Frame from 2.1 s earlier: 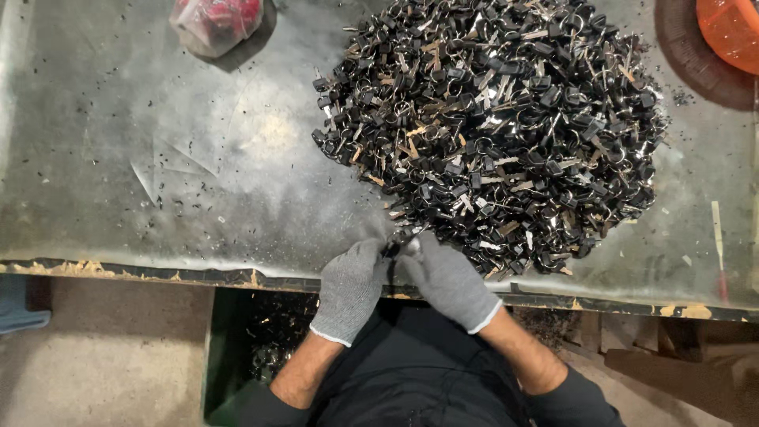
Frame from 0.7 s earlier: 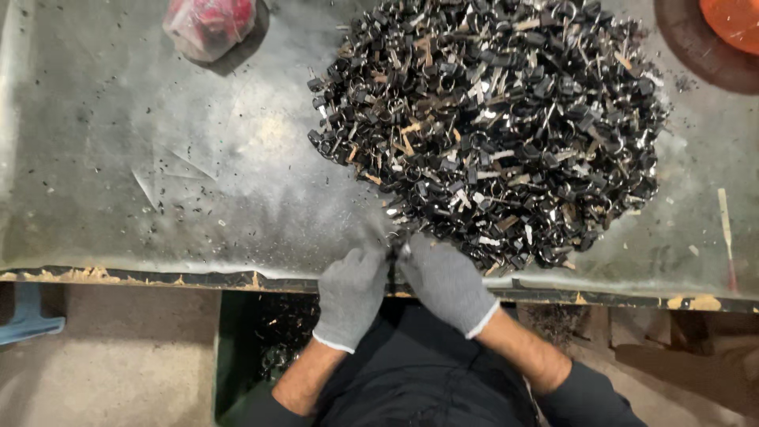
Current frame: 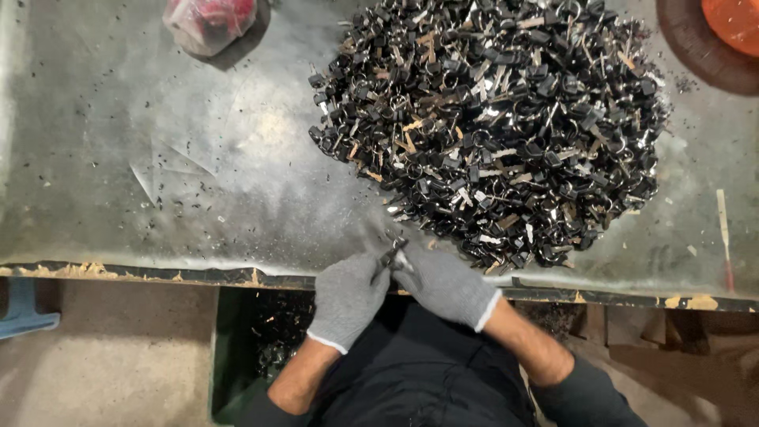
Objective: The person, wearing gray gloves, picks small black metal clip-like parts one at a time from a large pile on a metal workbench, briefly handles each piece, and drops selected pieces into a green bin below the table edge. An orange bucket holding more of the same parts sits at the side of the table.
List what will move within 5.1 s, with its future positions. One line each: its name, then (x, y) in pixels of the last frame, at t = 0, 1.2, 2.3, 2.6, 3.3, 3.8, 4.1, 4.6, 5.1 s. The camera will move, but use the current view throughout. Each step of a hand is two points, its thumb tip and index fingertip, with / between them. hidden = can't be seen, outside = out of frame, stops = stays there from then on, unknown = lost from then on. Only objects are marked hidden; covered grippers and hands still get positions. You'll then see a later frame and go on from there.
small metal scraping blade: (400, 260) (403, 246) (398, 254) (406, 236) (408, 250) (405, 255) (412, 265) (413, 246) (402, 250)
black-headed keys on a ring: hidden hidden hidden hidden hidden hidden (401, 211) (393, 240) (394, 242)
left hand: (383, 273)/(372, 274) (383, 253)/(384, 245) (380, 261)/(388, 232) (381, 255)/(374, 230) (390, 265)/(383, 266) (370, 260)/(376, 253) (401, 222)/(395, 192) (388, 254)/(377, 232) (386, 257)/(387, 243)
right hand: (397, 276)/(405, 266) (402, 263)/(418, 254) (407, 263)/(413, 257) (400, 252)/(415, 241) (402, 266)/(416, 252) (410, 263)/(422, 254) (415, 274)/(425, 236) (408, 260)/(425, 253) (407, 261)/(422, 254)

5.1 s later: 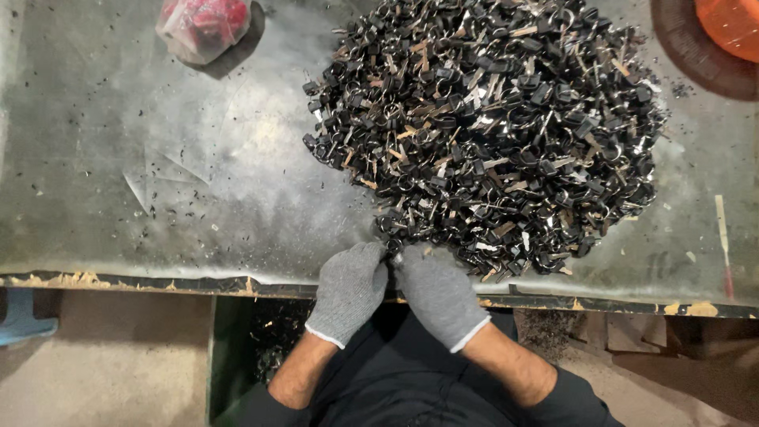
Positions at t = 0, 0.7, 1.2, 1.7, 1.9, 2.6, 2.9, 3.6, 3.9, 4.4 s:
small metal scraping blade: (397, 259) (400, 259) (398, 259) (391, 267) (394, 260) (391, 268) (399, 263) (419, 254) (397, 261) (389, 258)
left hand: (381, 266)/(382, 251) (379, 272)/(384, 255) (381, 272)/(383, 256) (373, 270)/(381, 246) (378, 273)/(375, 259) (383, 278)/(378, 275) (388, 273)/(377, 275) (376, 266)/(377, 245) (375, 266)/(378, 252) (372, 271)/(376, 253)
right hand: (402, 269)/(417, 263) (412, 270)/(424, 267) (407, 267)/(414, 261) (395, 281)/(404, 265) (397, 274)/(409, 260) (399, 274)/(399, 255) (405, 273)/(409, 260) (417, 274)/(431, 269) (394, 280)/(410, 271) (406, 265)/(408, 264)

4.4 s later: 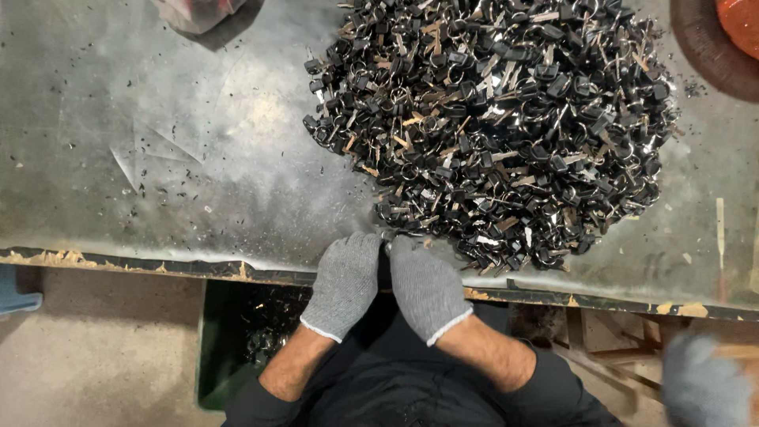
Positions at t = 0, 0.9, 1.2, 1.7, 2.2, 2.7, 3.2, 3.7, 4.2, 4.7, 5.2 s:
small metal scraping blade: (389, 248) (393, 246) (391, 259) (395, 262) (393, 254) (403, 259) (393, 258) (401, 253) (401, 271) (408, 272) (428, 262)
black-headed keys on a ring: (384, 241) (387, 242) (385, 248) (385, 242) (386, 244) (393, 250) (396, 246) (391, 255) (391, 260) (312, 319) hidden
left hand: (371, 261)/(375, 242) (373, 262)/(380, 244) (368, 258)/(374, 232) (373, 259)/(380, 231) (372, 259)/(380, 233) (377, 262)/(374, 254) (375, 267)/(387, 242) (379, 268)/(383, 244) (378, 269)/(370, 268) (315, 309)/(314, 283) (377, 240)/(375, 225)
right hand: (406, 256)/(408, 256) (406, 260)/(410, 252) (411, 265)/(413, 257) (409, 267)/(403, 250) (389, 271)/(404, 260) (403, 275)/(420, 266) (399, 274)/(407, 269) (408, 266)/(422, 257) (410, 280)/(417, 260) (402, 283)/(406, 260) (416, 277)/(430, 251)

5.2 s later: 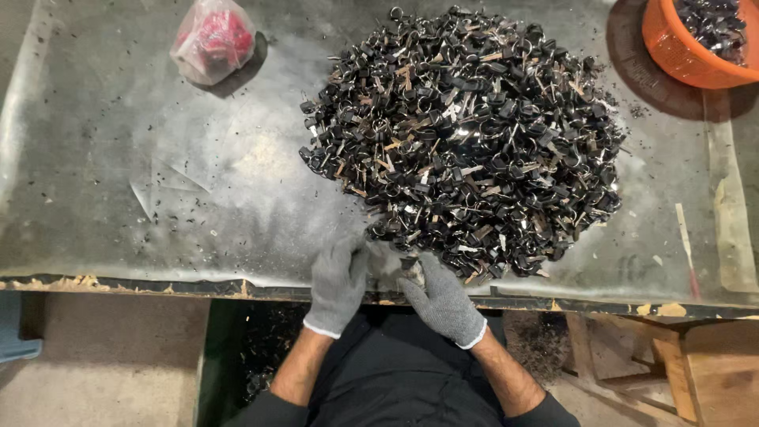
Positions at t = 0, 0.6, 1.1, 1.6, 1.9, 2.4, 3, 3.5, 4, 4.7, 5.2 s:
small metal scraping blade: (414, 270) (421, 271) (422, 273) (403, 289) (401, 287) (404, 285) (406, 289) (405, 285) (436, 309) (415, 294) (401, 279)
black-headed keys on a ring: hidden (381, 231) (379, 235) (365, 240) (355, 249) (369, 248) (380, 249) (373, 257) (396, 310) (399, 282) (404, 268)
left hand: (366, 250)/(363, 235) (379, 242)/(377, 225) (364, 238)/(365, 226) (366, 242)/(355, 231) (361, 243)/(355, 234) (377, 247)/(374, 237) (381, 257)/(380, 232) (379, 255)/(377, 237) (409, 323)/(404, 307) (391, 290)/(375, 256) (384, 284)/(391, 262)
right hand: (404, 284)/(415, 261) (407, 279)/(415, 257) (404, 283)/(415, 255) (398, 298)/(393, 273) (393, 292)/(391, 268) (396, 289)/(399, 277) (396, 289)/(403, 278) (390, 281)/(401, 270) (415, 327)/(422, 291) (407, 309)/(418, 281) (410, 291)/(412, 281)

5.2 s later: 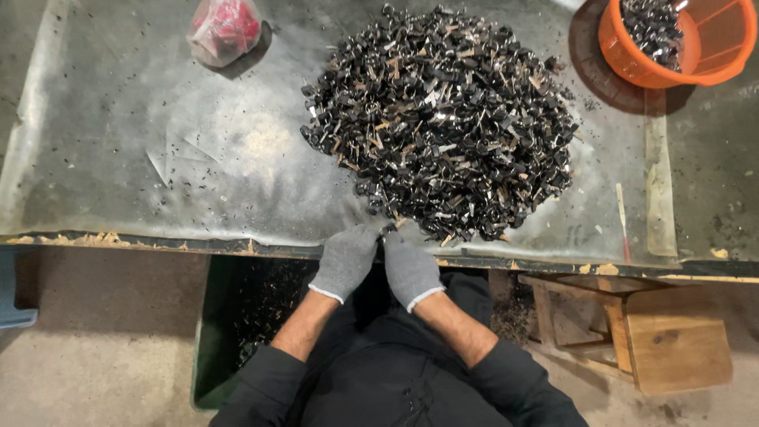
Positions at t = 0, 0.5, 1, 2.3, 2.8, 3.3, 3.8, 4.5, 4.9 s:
small metal scraping blade: (387, 237) (384, 239) (391, 234) (379, 236) (385, 242) (386, 240) (404, 229) (399, 231) (396, 232)
left hand: (373, 240)/(379, 223) (372, 241)/(380, 220) (369, 240)/(368, 206) (376, 238)/(371, 229) (374, 242)/(366, 240) (373, 243)/(367, 244) (385, 228)/(381, 213) (379, 238)/(379, 225) (377, 236)/(374, 219)
right hand: (394, 246)/(396, 239) (392, 245)/(395, 240) (392, 239)/(398, 232) (384, 240)/(391, 230) (390, 251)/(392, 227) (387, 252)/(391, 227) (402, 242)/(413, 232) (393, 241)/(394, 232) (389, 241)/(402, 234)

